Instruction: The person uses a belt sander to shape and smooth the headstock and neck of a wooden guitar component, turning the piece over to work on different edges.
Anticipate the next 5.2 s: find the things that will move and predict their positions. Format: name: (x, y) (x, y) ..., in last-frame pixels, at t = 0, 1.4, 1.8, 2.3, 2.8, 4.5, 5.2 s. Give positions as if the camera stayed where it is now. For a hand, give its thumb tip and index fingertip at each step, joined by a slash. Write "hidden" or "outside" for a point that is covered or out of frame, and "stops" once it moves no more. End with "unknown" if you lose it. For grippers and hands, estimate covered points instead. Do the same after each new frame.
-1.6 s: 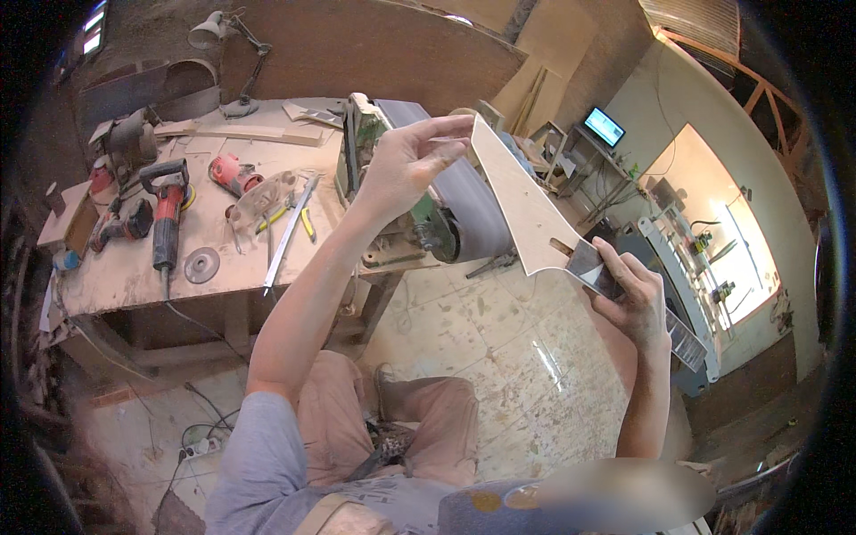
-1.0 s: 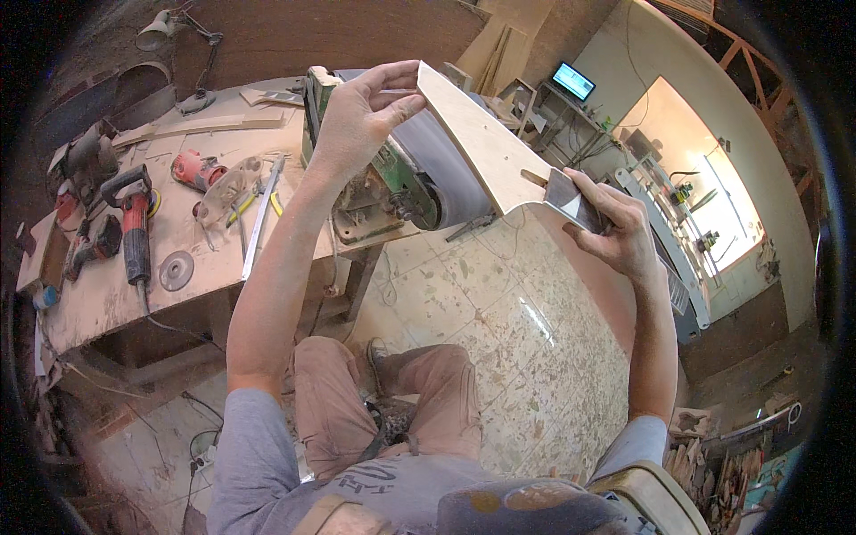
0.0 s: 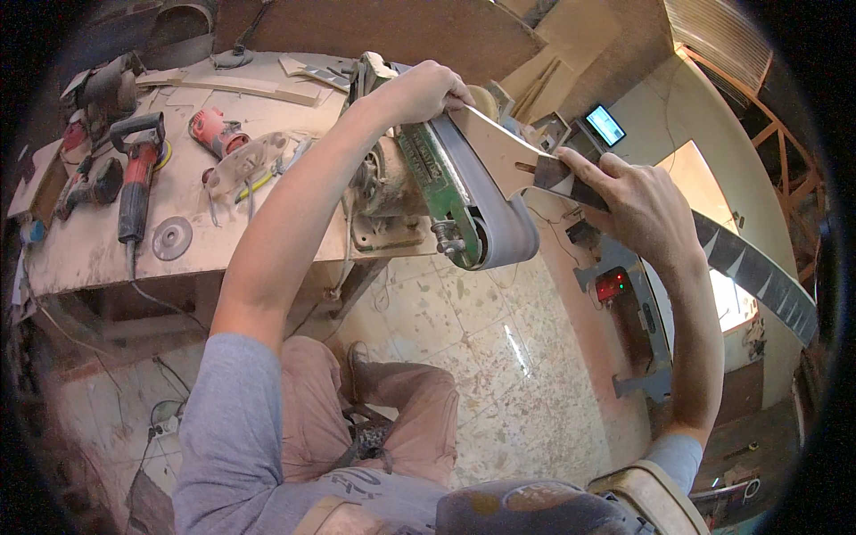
wooden guitar neck with dark fretboard: (567, 181) (564, 180) (550, 166) (548, 170) (556, 182) (576, 374) (570, 384)
left hand: (459, 106)/(469, 101) (455, 106)/(458, 102) (440, 100)/(447, 91) (443, 103)/(451, 94) (451, 110)/(460, 103) (629, 322)/(614, 233) (592, 282)/(600, 291)
right hand: (595, 209)/(570, 152) (597, 205)/(575, 153) (587, 183)/(563, 143) (585, 181)/(564, 143) (588, 207)/(562, 152) (541, 377)/(560, 347) (544, 386)/(573, 362)

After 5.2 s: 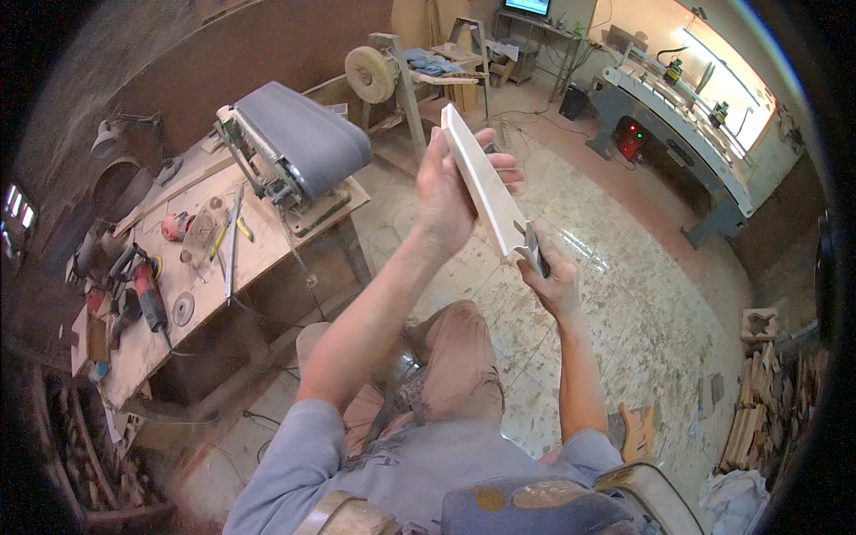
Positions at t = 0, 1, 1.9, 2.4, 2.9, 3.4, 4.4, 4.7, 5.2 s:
wooden guitar neck with dark fretboard: (530, 246) (547, 260) (568, 201) (527, 112) (433, 19) (364, 18) (353, 22) (352, 22) (361, 19)
left hand: (433, 130)/(487, 131) (487, 163)/(502, 149) (382, 131)/(428, 108) (288, 112)/(318, 95) (276, 105)/(305, 105) (273, 75)/(312, 108) (268, 79)/(312, 109) (272, 79)/(312, 109) (283, 77)/(314, 111)
right hand: (523, 264)/(535, 222) (553, 286)/(560, 237) (606, 178)/(597, 182) (586, 85)/(574, 94) outside outside outside stops

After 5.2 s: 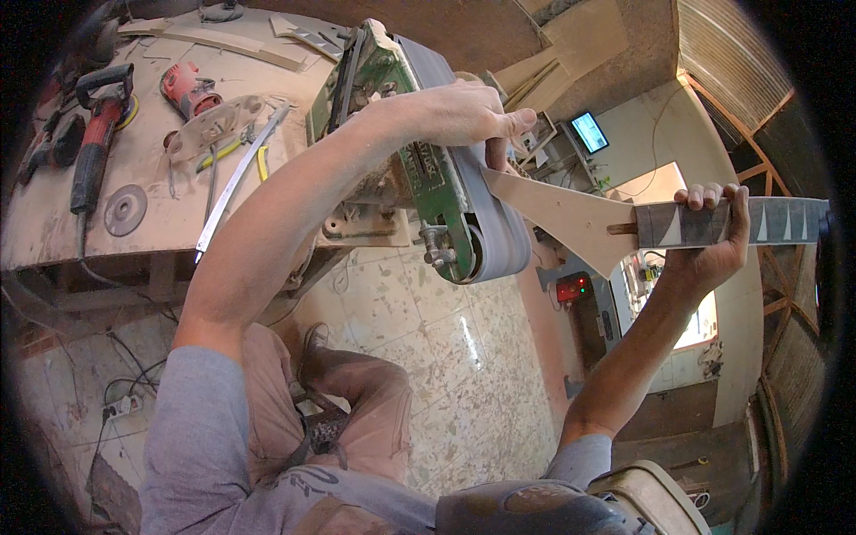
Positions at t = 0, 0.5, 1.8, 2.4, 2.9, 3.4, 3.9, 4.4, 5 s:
wooden guitar neck with dark fretboard: (661, 225) (660, 225) (671, 245) (636, 332) (604, 364) (599, 373) (601, 359) (637, 314) (663, 247)
left hand: (537, 124)/(494, 163) (533, 126)/(492, 163) (536, 134)/(495, 173) (602, 217)/(598, 210) (640, 306)/(633, 288) (650, 309)/(632, 309) (635, 294)/(621, 281) (591, 188)/(554, 211) (548, 137)/(501, 176)
right hand: (744, 201)/(729, 190) (742, 198)/(728, 189) (748, 216)/(733, 206) (644, 324)/(642, 316) (596, 348)/(598, 341) (589, 351)/(590, 345) (596, 335)/(596, 330) (654, 295)/(643, 291) (736, 229)/(722, 217)

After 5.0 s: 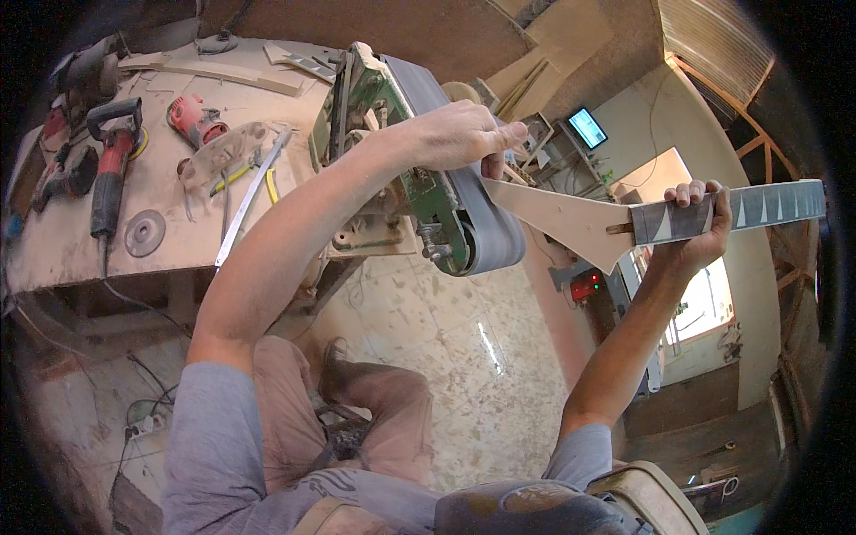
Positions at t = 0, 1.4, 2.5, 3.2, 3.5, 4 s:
wooden guitar neck with dark fretboard: (651, 222) (644, 207) (701, 279) (677, 356) (661, 367) (606, 377)
left hand: (527, 133)/(491, 175) (514, 130)/(481, 167) (561, 202)/(540, 206) (596, 321)/(607, 314) (612, 343)/(617, 326) (596, 355)/(596, 340)
right hand: (724, 196)/(708, 185) (728, 172)/(710, 161) (741, 248)/(732, 244) (694, 325)/(688, 327) (663, 341)/(654, 341) (605, 357)/(595, 352)

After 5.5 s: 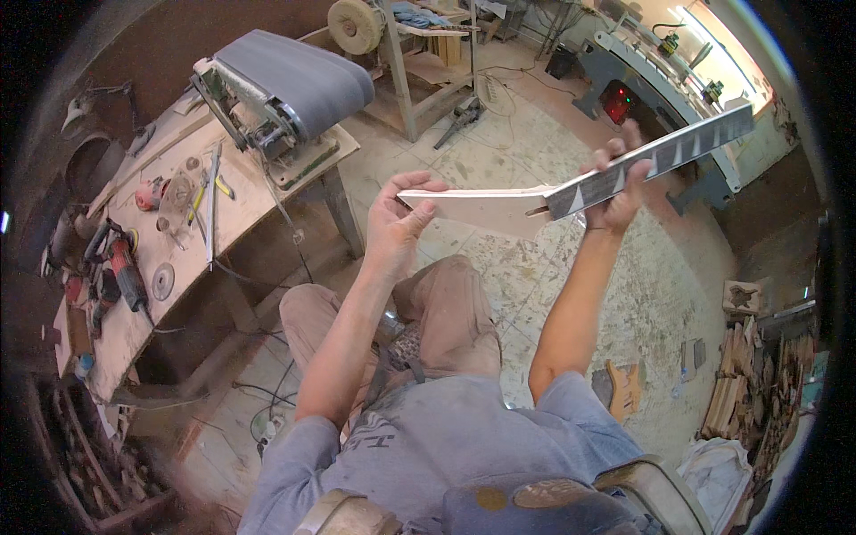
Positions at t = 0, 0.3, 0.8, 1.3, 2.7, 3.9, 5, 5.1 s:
wooden guitar neck with dark fretboard: (568, 198) (552, 199) (493, 150) (442, 98) (414, 96) (459, 62) (462, 14) (467, 8)
left hand: (438, 204)/(425, 176) (399, 175)/(400, 155) (378, 157)/(378, 131) (363, 145)/(361, 128) (350, 161)/(346, 143) (370, 148)/(377, 136) (375, 139)/(389, 128) (376, 136)/(391, 125)
right hand: (651, 163)/(629, 135) (728, 183)/(699, 137) (734, 94)/(680, 47) outside outside outside unknown

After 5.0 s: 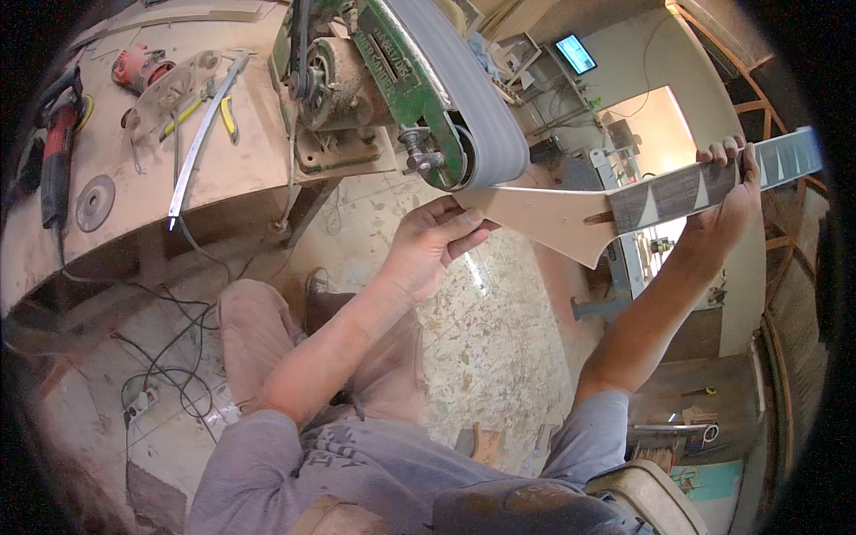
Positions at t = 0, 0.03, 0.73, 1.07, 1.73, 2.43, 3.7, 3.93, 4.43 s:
wooden guitar neck with dark fretboard: (642, 205) (649, 205) (678, 200) (638, 195) (595, 187) (625, 186) (571, 308) (591, 336) (626, 325)
left hand: (476, 213)/(482, 202) (482, 214)/(488, 203) (508, 217)/(514, 208) (473, 211)/(482, 201) (441, 210)/(451, 199) (468, 211)/(477, 200) (434, 244)/(438, 237) (472, 254)/(470, 242) (488, 243)/(487, 232)
right hand: (749, 151)/(738, 144) (751, 148)/(741, 142) (763, 134)/(754, 132) (743, 129)/(734, 126) (706, 118)/(694, 114) (730, 117)/(718, 114) (699, 336)/(691, 314) (705, 386)/(703, 360) (747, 344)/(744, 322)

